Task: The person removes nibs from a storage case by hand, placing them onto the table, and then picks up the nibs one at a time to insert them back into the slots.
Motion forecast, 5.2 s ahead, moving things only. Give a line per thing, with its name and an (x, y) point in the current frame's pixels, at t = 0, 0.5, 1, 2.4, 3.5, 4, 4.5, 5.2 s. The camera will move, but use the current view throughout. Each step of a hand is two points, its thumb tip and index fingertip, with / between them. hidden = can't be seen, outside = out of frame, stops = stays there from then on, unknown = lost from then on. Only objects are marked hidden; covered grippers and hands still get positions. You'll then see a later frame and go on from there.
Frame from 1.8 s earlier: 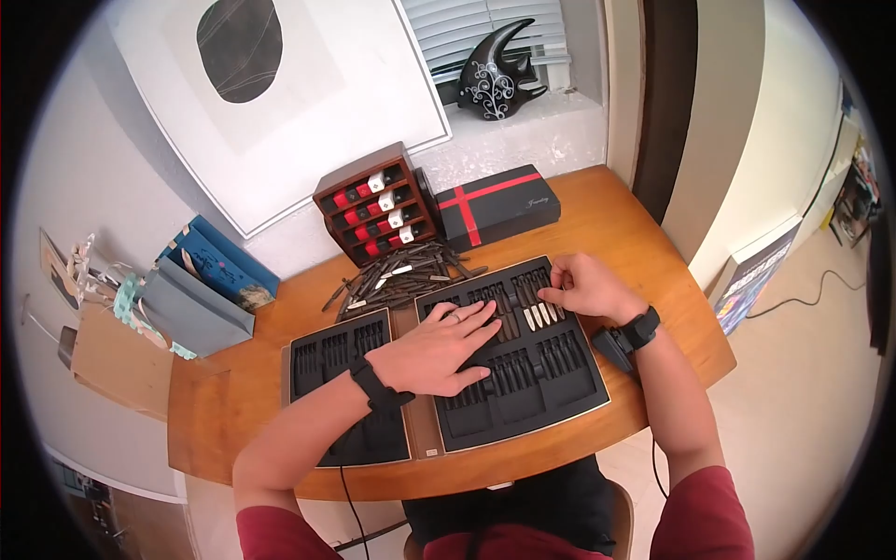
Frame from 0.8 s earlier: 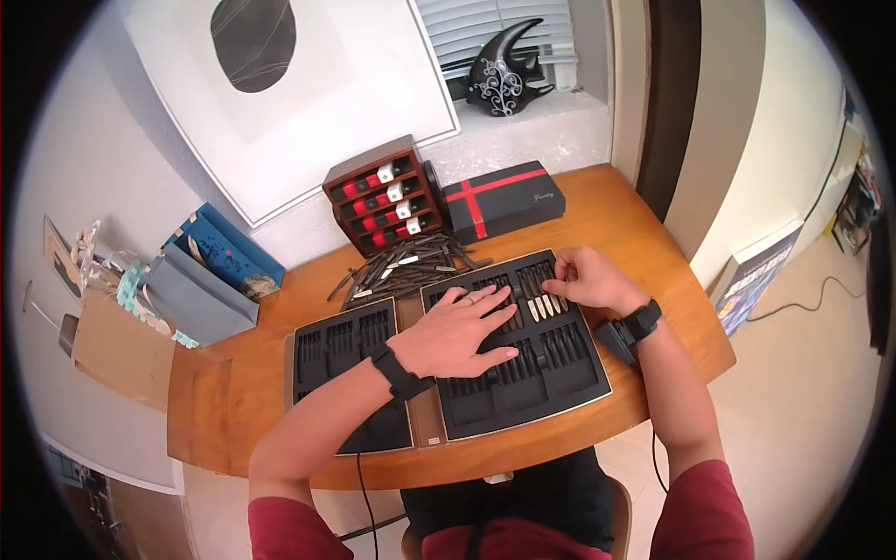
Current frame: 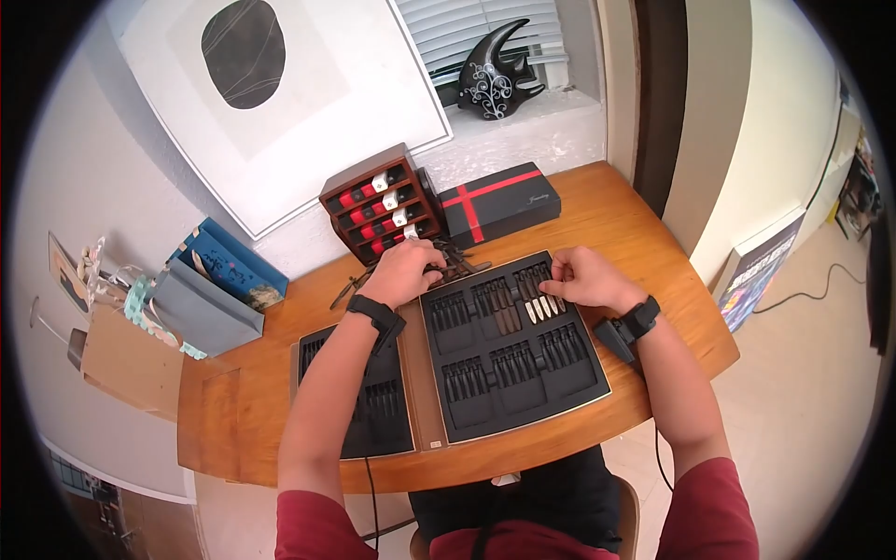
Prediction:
dark brown nib: hidden (433, 254) (467, 275) (493, 315) stops
dark brown nib: hidden hidden hidden hidden hidden (437, 287) (479, 309) (486, 317)
left hand: (437, 278)/(439, 265) (438, 249)/(436, 238) (459, 278)/(455, 275) (478, 359)/(494, 331) (413, 269)/(416, 262) (445, 287)/(444, 279) (478, 312)/(477, 305) (482, 337)/(479, 317)

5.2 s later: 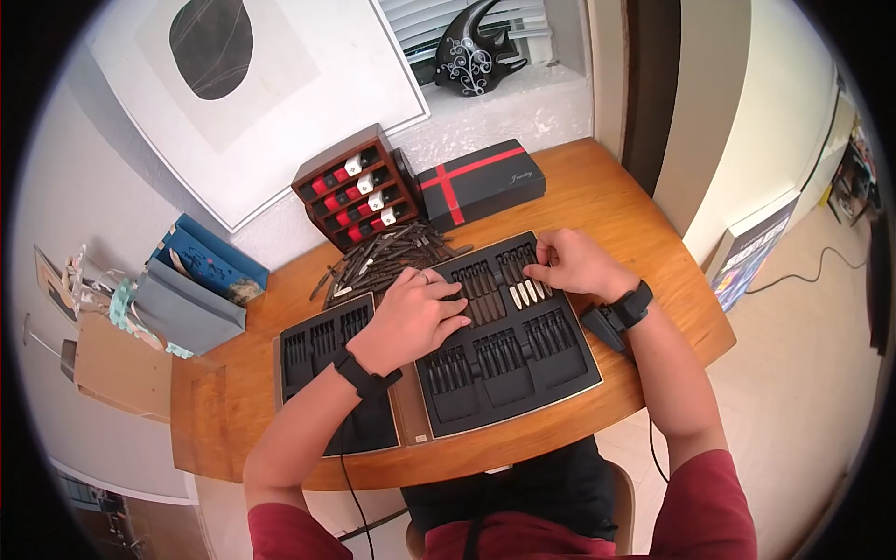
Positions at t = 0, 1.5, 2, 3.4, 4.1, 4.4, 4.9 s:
brown nib with silver tip: hidden (395, 250) (433, 291) (448, 307) stops
left hand: (465, 325)/(461, 304) (394, 253)/(391, 246) (432, 282)/(432, 253) (453, 292)/(433, 280) (453, 297)/(436, 281) (451, 304)/(436, 286) (445, 324)/(440, 300)

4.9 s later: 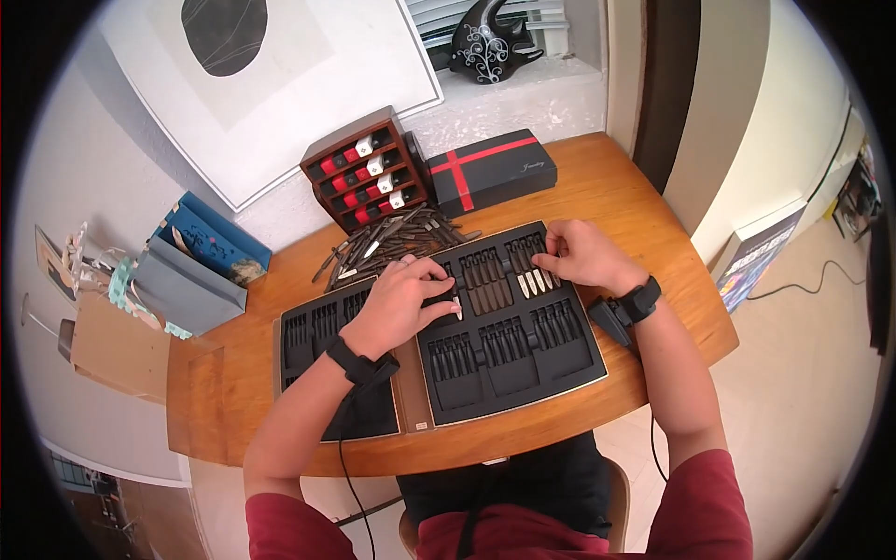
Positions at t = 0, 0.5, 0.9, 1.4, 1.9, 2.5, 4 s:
brown nib with silver tip: hidden hidden hidden hidden (450, 222) (425, 243) (447, 298)
left hand: (451, 310)/(447, 286) (455, 317)/(450, 286) (446, 307)/(447, 288) (440, 246)/(450, 226) (450, 234)/(452, 220) (416, 219)/(422, 219) (450, 290)/(436, 263)

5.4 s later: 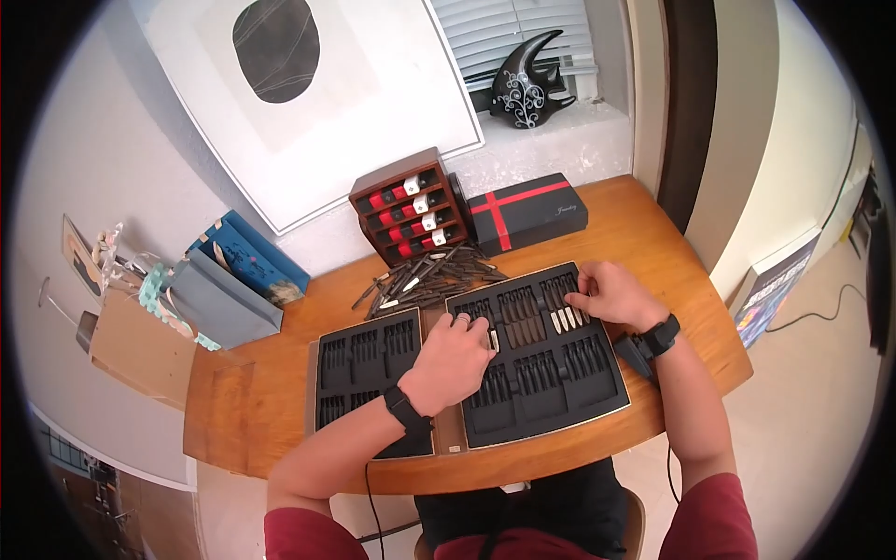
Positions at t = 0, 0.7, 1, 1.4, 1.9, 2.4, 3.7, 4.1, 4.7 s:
left hand: (488, 355)/(476, 342) (480, 331)/(475, 294) (482, 326)/(470, 294) (480, 313)/(462, 294) (474, 332)/(468, 299) (493, 370)/(479, 333) (501, 387)/(479, 347) (504, 395)/(481, 352) (511, 403)/(488, 352)
right hand: (570, 297)/(590, 296) (569, 299)/(590, 297) (568, 297)/(589, 297) (569, 300)/(589, 300) (568, 299)/(587, 299) (567, 300)/(586, 297) (476, 303)/(487, 288) (484, 301)/(491, 288) (487, 301)/(497, 289)

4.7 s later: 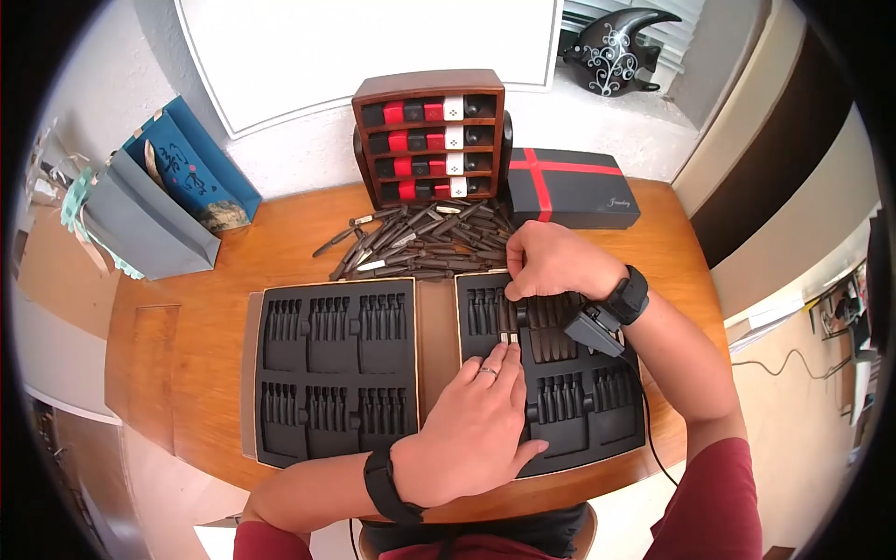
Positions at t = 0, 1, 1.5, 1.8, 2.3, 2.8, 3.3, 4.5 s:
brown nib with silver tip: hidden (525, 248) (527, 247) (525, 259) (505, 256) (498, 250) (500, 247) (492, 329)
left hand: (537, 439)/(515, 367) (548, 455)/(526, 375) (543, 444)/(517, 370) (542, 445)/(514, 373) (539, 444)/(514, 374) (536, 444)/(512, 374) (535, 451)/(518, 392) (510, 442)/(488, 381)
right hand: (517, 293)/(530, 279) (527, 243)/(532, 239) (530, 264)/(537, 245) (513, 293)/(522, 276) (498, 305)/(513, 280) (500, 310)/(512, 271) (503, 246)/(498, 266) (507, 353)/(504, 333)

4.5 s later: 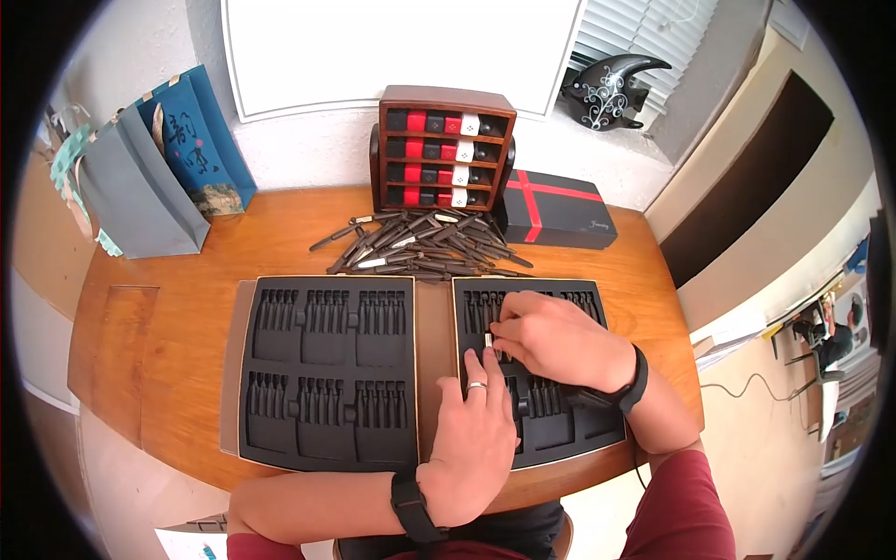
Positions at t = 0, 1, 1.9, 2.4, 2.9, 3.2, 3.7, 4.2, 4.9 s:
brown nib with silver tip: hidden hidden hidden hidden (483, 267) (496, 269) (516, 292) (481, 324) (477, 337)
left hand: (504, 434)/(485, 374) (510, 433)/(506, 372) (505, 424)/(508, 370) (509, 430)/(517, 364) (507, 434)/(520, 374) (511, 436)/(519, 377) (508, 435)/(507, 382) (494, 430)/(487, 382) (499, 436)/(492, 388)
right hand: (503, 347)/(500, 330) (487, 308)/(491, 272) (490, 258)/(500, 243) (492, 267)/(496, 256) (496, 264)/(500, 256) (507, 258)/(513, 252) (519, 297)/(520, 286) (500, 333)/(498, 324) (488, 336)/(491, 317)

